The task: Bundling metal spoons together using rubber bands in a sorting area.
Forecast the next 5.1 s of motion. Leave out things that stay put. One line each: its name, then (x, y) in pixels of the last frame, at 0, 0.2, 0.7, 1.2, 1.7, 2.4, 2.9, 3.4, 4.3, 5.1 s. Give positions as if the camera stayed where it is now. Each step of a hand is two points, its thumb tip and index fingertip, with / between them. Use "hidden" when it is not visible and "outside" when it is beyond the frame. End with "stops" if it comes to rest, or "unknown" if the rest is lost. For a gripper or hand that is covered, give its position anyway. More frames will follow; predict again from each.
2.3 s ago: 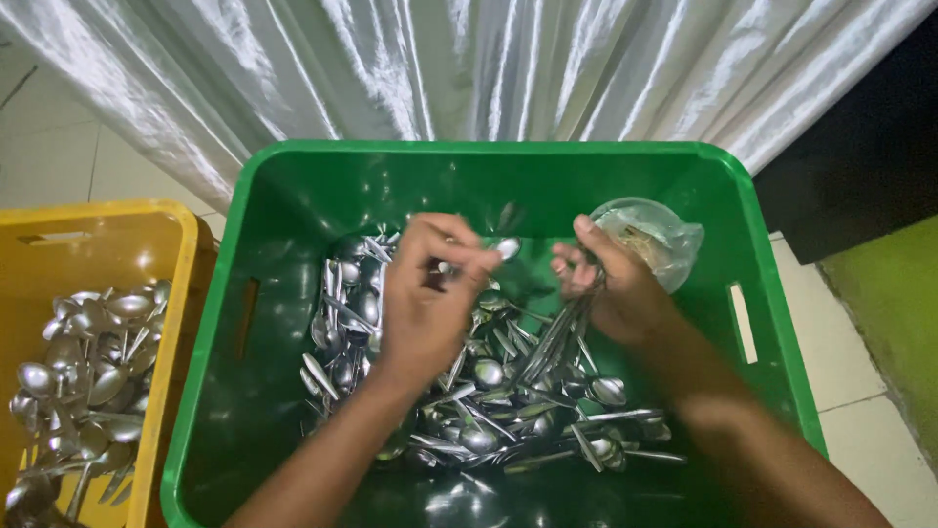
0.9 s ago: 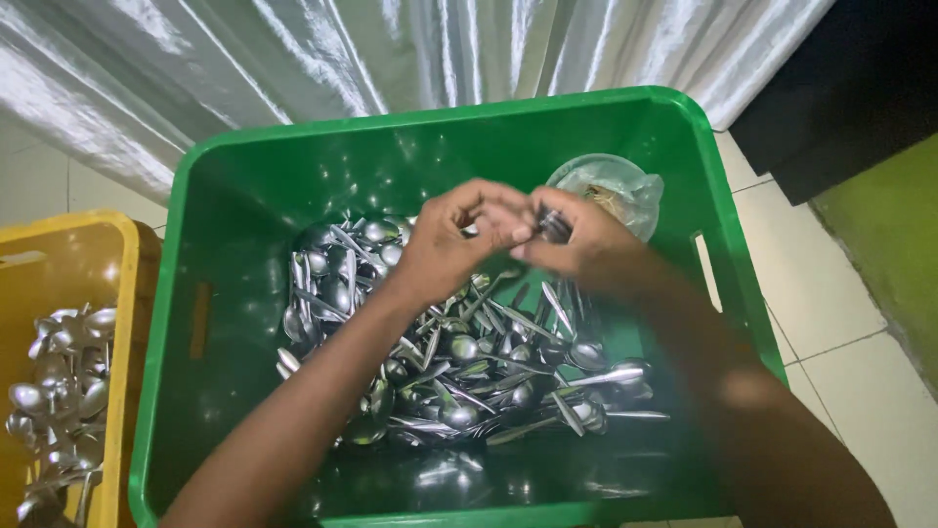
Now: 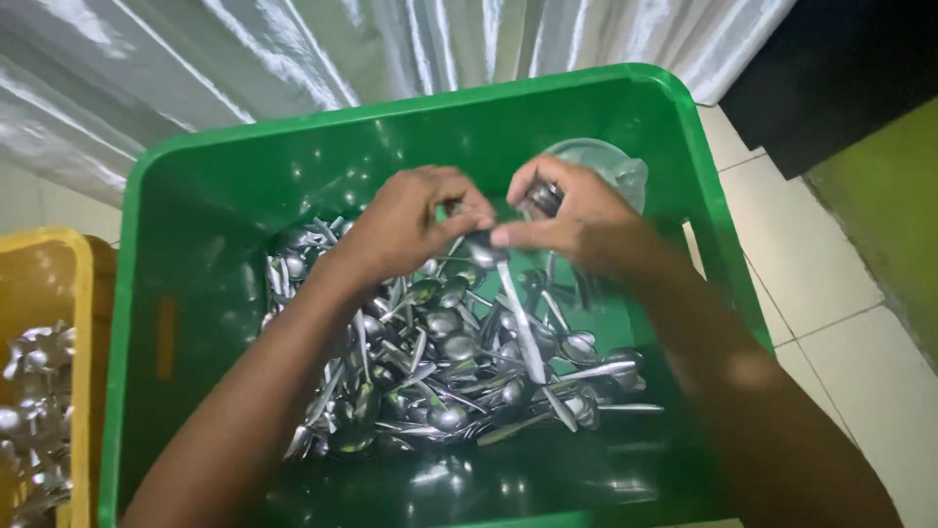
bunch of metal spoons: (569, 242) (551, 260) (576, 221) (550, 248) (578, 221) (581, 199) (591, 219) (585, 220) (546, 244) (585, 221)
left hand: (478, 225)/(475, 223) (526, 190)/(512, 114) (431, 290)/(429, 291) (482, 220)/(496, 207) (434, 269)/(424, 270) (479, 220)/(488, 223) (471, 216)/(478, 216) (522, 300)/(529, 260) (495, 248)/(513, 260) (414, 240)/(419, 255)
right hand: (499, 244)/(512, 207) (516, 217)/(508, 194) (533, 175)/(534, 154) (484, 213)/(502, 199) (574, 171)/(567, 137) (595, 164)/(598, 126) (542, 172)/(542, 159) (575, 170)/(551, 93) (537, 178)/(550, 151) (558, 146)/(586, 130)

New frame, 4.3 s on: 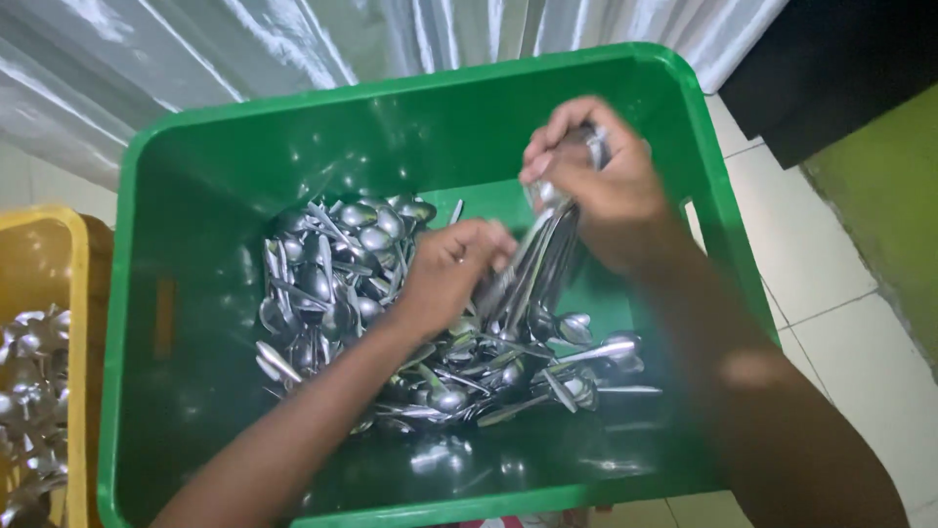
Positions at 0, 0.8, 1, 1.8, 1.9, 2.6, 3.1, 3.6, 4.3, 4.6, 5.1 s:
bunch of metal spoons: (547, 235) (586, 213) (553, 227) (611, 200) (616, 206) (607, 197) (610, 206) (536, 257) (517, 283) (522, 276) (501, 282)
metal spoon: hidden (458, 222) (487, 182) hidden hidden hidden hidden hidden hidden hidden hidden
metal spoon: hidden hidden hidden hidden hidden hidden hidden hidden (449, 244) (440, 232) (478, 246)
left hand: (494, 239)/(511, 252) (412, 230)/(417, 245) (443, 240)/(454, 249) (540, 287)/(552, 258) (514, 291)/(520, 269) (489, 295)/(502, 288) (441, 300)/(438, 306) (444, 285)/(426, 280) (448, 273)/(446, 279) (404, 254)/(441, 261) (449, 281)/(489, 268)
right hand: (538, 168)/(552, 141) (560, 136)/(588, 121) (535, 154)/(560, 135) (595, 113)/(601, 95) (596, 130)/(602, 104) (622, 131)/(627, 61) (609, 135)/(606, 94) (497, 184)/(525, 163) (512, 176)/(505, 172) (537, 170)/(523, 166) (534, 154)/(506, 162)

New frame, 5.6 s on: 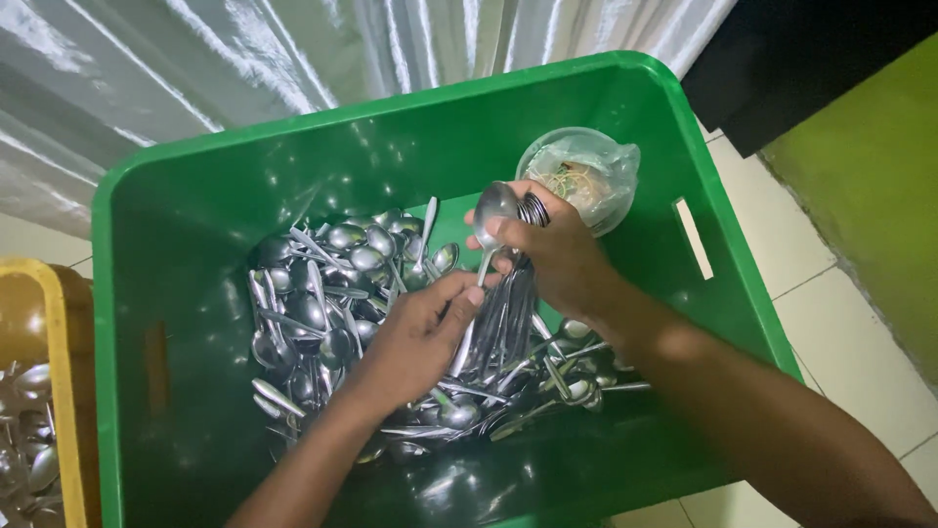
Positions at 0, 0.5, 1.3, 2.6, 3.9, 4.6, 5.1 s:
bunch of metal spoons: (510, 290) (533, 283) (610, 217) (593, 241) (594, 243) (610, 230) (623, 208)
left hand: (469, 297)/(496, 302) (435, 270)/(468, 277) (445, 326)/(442, 328) (496, 299)/(486, 297) (377, 304)/(366, 255) (501, 286)/(499, 290) (518, 312)/(515, 308)
right hand: (491, 222)/(491, 202) (546, 213)/(525, 167) (611, 137)/(620, 121) (595, 181)/(582, 115) (546, 202)/(559, 195) (550, 204)/(565, 178) (638, 157)/(629, 112)

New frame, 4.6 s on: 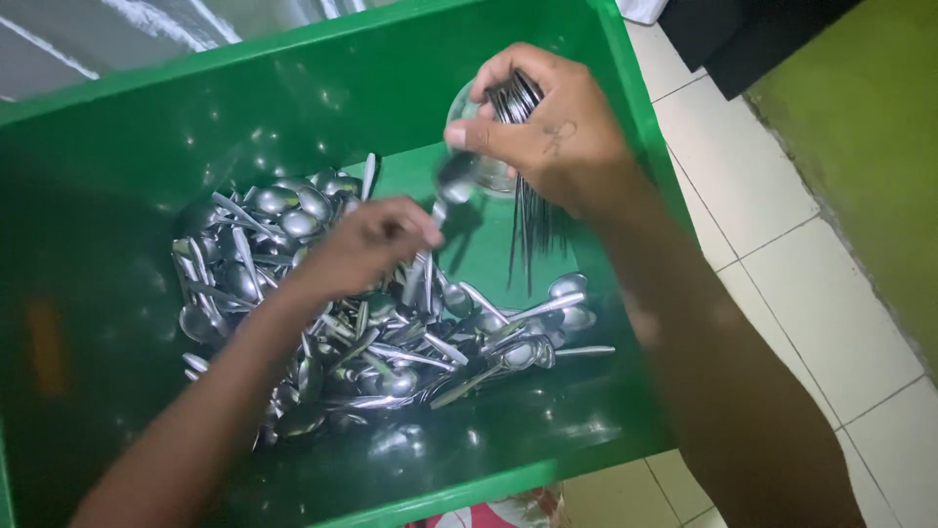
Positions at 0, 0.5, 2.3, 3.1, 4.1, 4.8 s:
bunch of metal spoons: (528, 169) (528, 139) (518, 139) (506, 153) (510, 135) (530, 134)
metal spoon: hidden hidden hidden (308, 236) (256, 213) hidden
left hand: (430, 238)/(432, 242) (460, 266)/(458, 262) (502, 324)/(469, 305) (289, 228)/(289, 246) (211, 210)/(238, 221) (454, 302)/(468, 289)
right hand: (456, 139)/(473, 106) (542, 73)/(524, 11) (498, 48)/(518, 37) (480, 82)/(490, 29) (549, 73)/outside (538, 0)/outside

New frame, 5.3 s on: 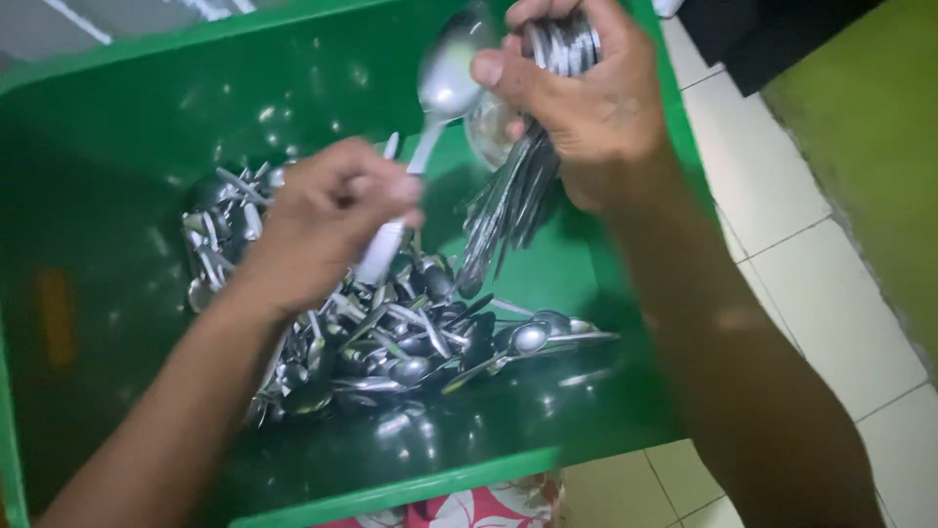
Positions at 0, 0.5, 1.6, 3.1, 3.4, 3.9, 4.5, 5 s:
bunch of metal spoons: (535, 147) (555, 144) (288, 433) (161, 315) (150, 317) (186, 362) (194, 417) (170, 425)
left hand: (411, 189)/(407, 194) (495, 288)/(458, 295) (211, 320)/(88, 171) (62, 446)/(188, 388) (71, 417)/(219, 335) (83, 444)/(210, 367) (163, 409)/(227, 397) (180, 439)/(216, 461)
right hand: (485, 73)/(519, 28) (537, 68)/(544, 58) (211, 293)/(260, 171) (282, 343)/(267, 267) (265, 334)/(258, 272) (285, 371)/(310, 315) (220, 461)/(220, 444) (211, 481)/(205, 443)

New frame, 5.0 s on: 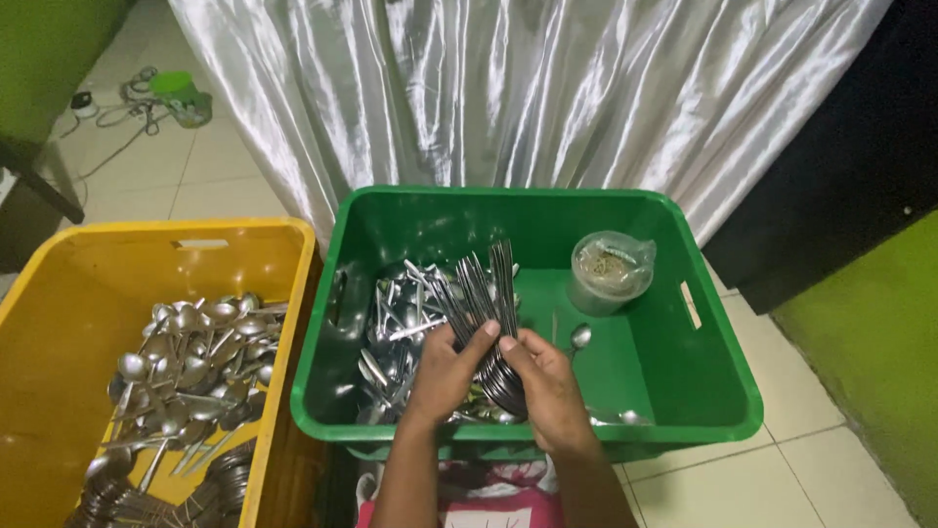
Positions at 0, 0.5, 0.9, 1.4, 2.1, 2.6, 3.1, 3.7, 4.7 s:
left hand: (490, 331)/(488, 353) (497, 337)/(492, 326) (489, 336)/(490, 323) (497, 340)/(496, 335) (493, 334)/(488, 327) (473, 325)/(482, 330) (477, 324)/(484, 324) (484, 337)/(485, 321) (494, 341)/(488, 338)

